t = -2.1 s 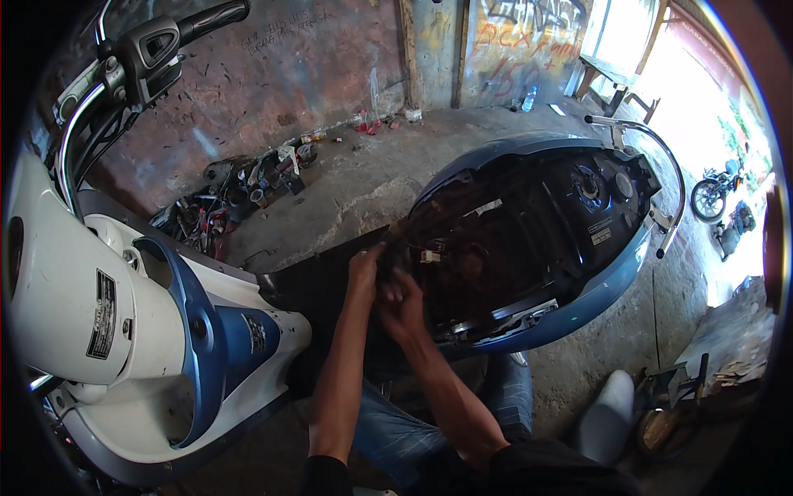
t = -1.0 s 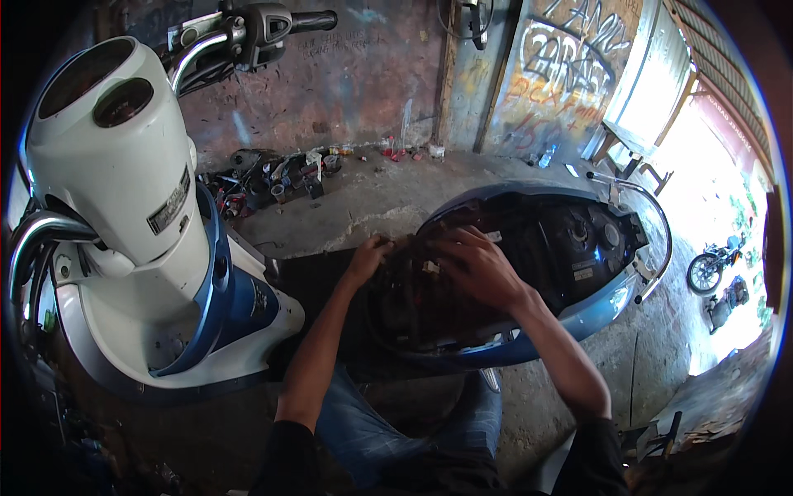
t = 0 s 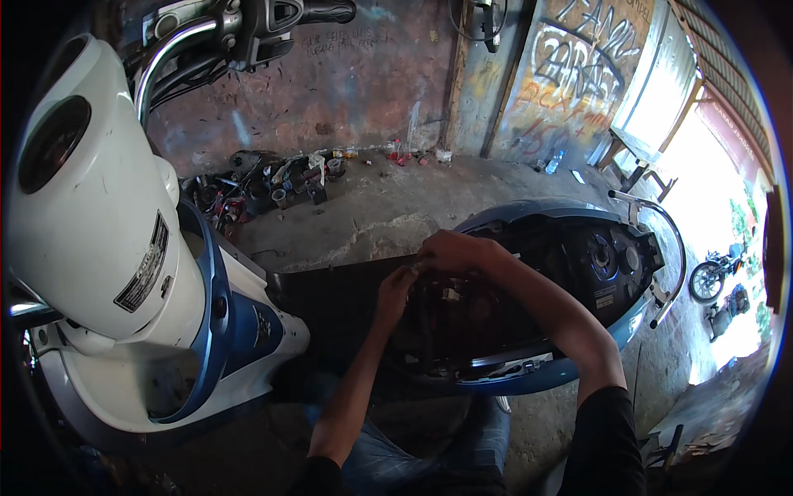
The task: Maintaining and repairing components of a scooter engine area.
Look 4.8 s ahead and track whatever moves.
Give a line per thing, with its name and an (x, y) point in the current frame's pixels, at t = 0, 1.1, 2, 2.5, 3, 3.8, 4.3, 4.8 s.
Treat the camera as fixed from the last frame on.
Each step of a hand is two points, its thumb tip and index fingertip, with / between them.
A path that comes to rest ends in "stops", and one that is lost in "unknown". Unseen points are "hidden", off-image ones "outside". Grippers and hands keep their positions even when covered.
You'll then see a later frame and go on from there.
black wiring harness with connectors: (418, 265) (410, 276) (402, 277) (408, 281) (430, 268) (388, 218) (405, 237) (396, 262)
left hand: (414, 273)/(418, 278) (418, 283)/(413, 274) (401, 290)/(385, 280) (403, 315)/(391, 309) (427, 290)/(416, 276) (366, 199)/(375, 209) (397, 246)/(395, 249) (408, 290)/(409, 274)
right hand: (423, 269)/(422, 260) (411, 277)/(417, 274) (503, 301)/(500, 294) (450, 299)/(454, 287) (450, 236)/(447, 245) (484, 216)/(482, 191) (483, 233)/(480, 213) (599, 264)/(606, 234)

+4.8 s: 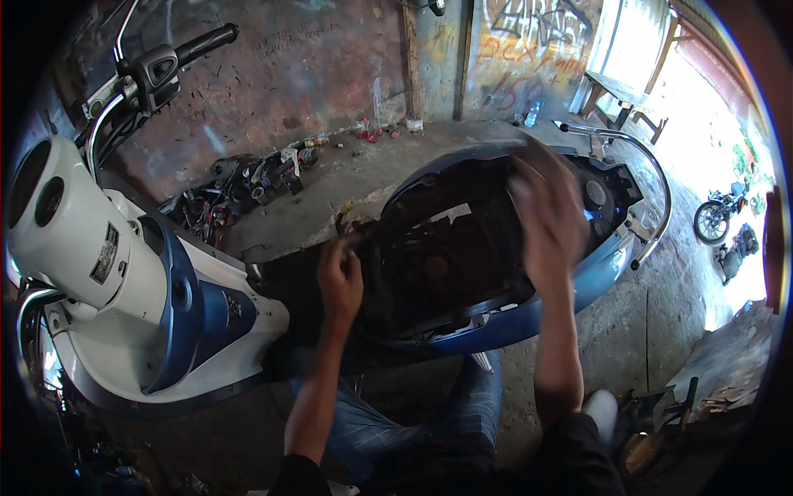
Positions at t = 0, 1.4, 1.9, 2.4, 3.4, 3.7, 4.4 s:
metal T-handle socket wrench: hidden hidden hidden hidden (391, 393) (482, 306) (440, 250)
left hand: (358, 255)/(357, 239) (357, 277)/(358, 269) (377, 386)/(380, 389) (411, 402)/(407, 397) (356, 428)/(346, 422) (440, 322)/(440, 310) (425, 277)/(427, 266)
right hand: (530, 197)/(535, 161) (506, 399)/(506, 401) (493, 423)/(489, 423) (507, 408)/(506, 407) (524, 377)/(521, 363) (504, 295)/(504, 295) (453, 237)/(461, 234)

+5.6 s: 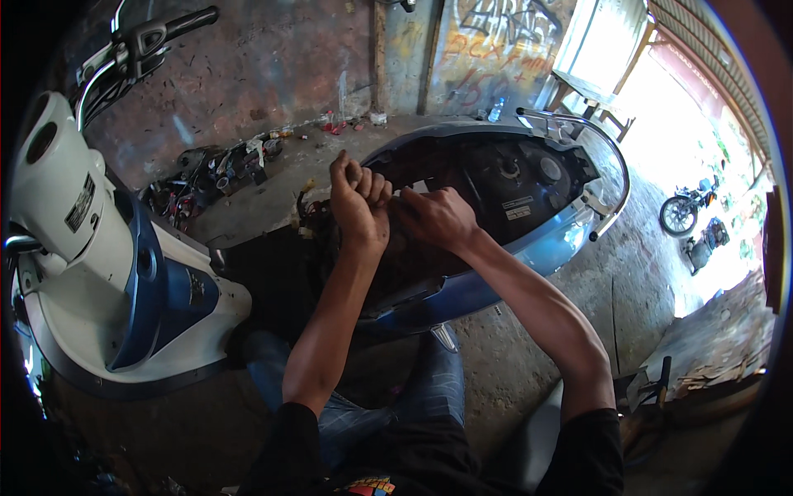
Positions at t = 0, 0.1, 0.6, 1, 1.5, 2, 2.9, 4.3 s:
metal T-handle socket wrench: (392, 202) (390, 204) (356, 207) (377, 202) (378, 219) (389, 223) (389, 214) (393, 218)
left hand: (342, 152)/(350, 187) (337, 155)/(345, 190) (294, 204)/(317, 196) (368, 254)/(371, 239) (375, 259)/(374, 243) (379, 262)/(379, 243) (376, 258)/(381, 239) (376, 251)/(384, 233)
right hand: (398, 212)/(411, 205) (395, 213)/(405, 205) (351, 199)/(356, 189) (398, 174)/(371, 183) (402, 210)/(395, 197) (413, 195)/(386, 196) (404, 203)/(389, 203) (388, 216)/(385, 212)

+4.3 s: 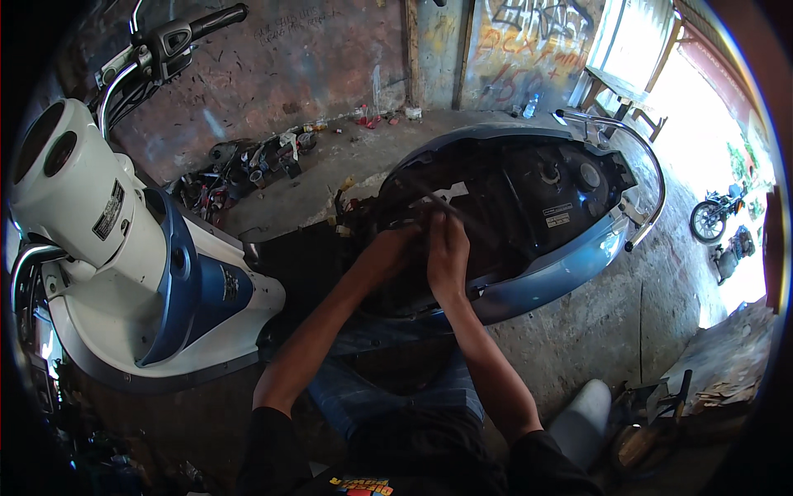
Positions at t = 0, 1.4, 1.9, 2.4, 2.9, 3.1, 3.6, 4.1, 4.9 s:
metal T-handle socket wrench: (434, 217) (430, 230) (429, 233) (432, 222) (438, 214) (426, 221) (421, 228) (460, 190) (435, 194)
left hand: (415, 249)/(423, 231) (402, 269)/(398, 260) (401, 270)/(398, 263) (398, 270)/(395, 262) (373, 277)/(367, 265) (354, 284)/(345, 276) (315, 290)/(306, 285) (105, 334)/(104, 329) (302, 390)/(292, 379)
right hand: (429, 216)/(427, 211) (434, 236)/(438, 231) (429, 237)/(431, 234) (439, 223)/(441, 223) (457, 183)/(456, 195) (448, 182)/(447, 200) (457, 177)/(447, 197) (484, 157)/(479, 176) (444, 192)/(452, 198)

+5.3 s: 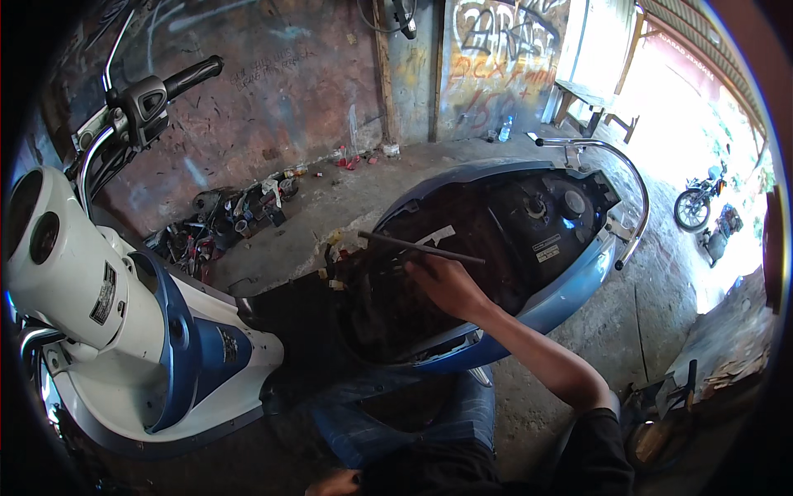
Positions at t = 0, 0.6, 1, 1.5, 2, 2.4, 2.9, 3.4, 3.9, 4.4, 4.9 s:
metal T-handle socket wrench: (406, 258) (440, 283) (431, 255) (424, 255) (420, 237) (395, 260) (421, 228) (418, 246) (405, 242) (410, 249) (404, 255)
left hand: (361, 486)/(362, 476) (350, 464)/(340, 455) (343, 422)/(336, 415) (348, 274)/(347, 254) (424, 227)/(430, 212) (388, 288)/(389, 270) (433, 211)/(414, 209) (425, 251)/(405, 250) (369, 285)/(369, 274) (399, 281)/(399, 266) (410, 283)/(410, 255)
right hand: (411, 267)/(418, 263) (438, 278)/(428, 283) (437, 256)/(446, 250) (435, 254)/(445, 247) (425, 255)/(425, 239) (405, 264)/(401, 242) (419, 252)/(427, 230) (415, 252)/(413, 235) (398, 203)/(401, 191) (437, 215)/(407, 234) (430, 230)/(405, 230)

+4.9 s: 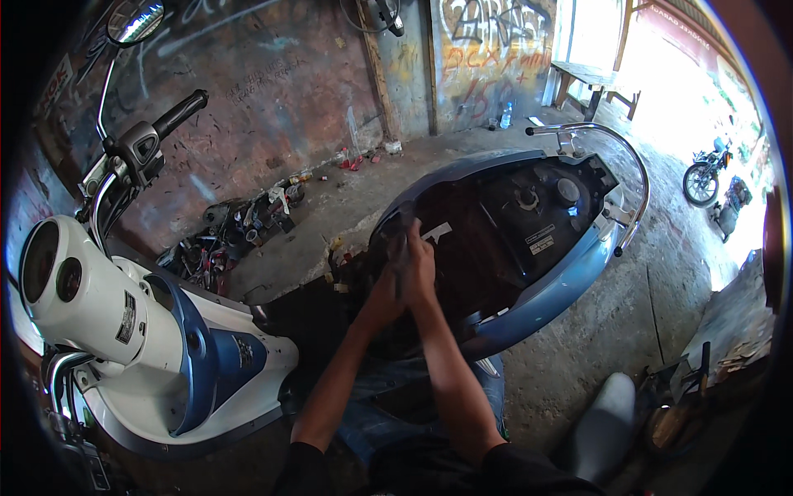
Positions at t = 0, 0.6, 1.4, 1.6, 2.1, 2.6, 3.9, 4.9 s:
metal T-handle socket wrench: (401, 254) (405, 252) (408, 254) (415, 250) (407, 250) (411, 254) (411, 250) (431, 292)
left hand: (411, 281)/(408, 254) (404, 277)/(401, 251) (393, 294)/(395, 282) (390, 297)/(394, 288) (388, 296)/(391, 288) (392, 296)/(393, 289) (371, 313)/(371, 300) (343, 332)/(349, 323)
right hand: (423, 229)/(399, 230) (398, 254)/(407, 251) (412, 248)/(421, 241) (410, 249)/(418, 243) (410, 248)/(416, 245) (415, 255)/(420, 257) (423, 225)/(423, 242) (468, 264)/(451, 273)

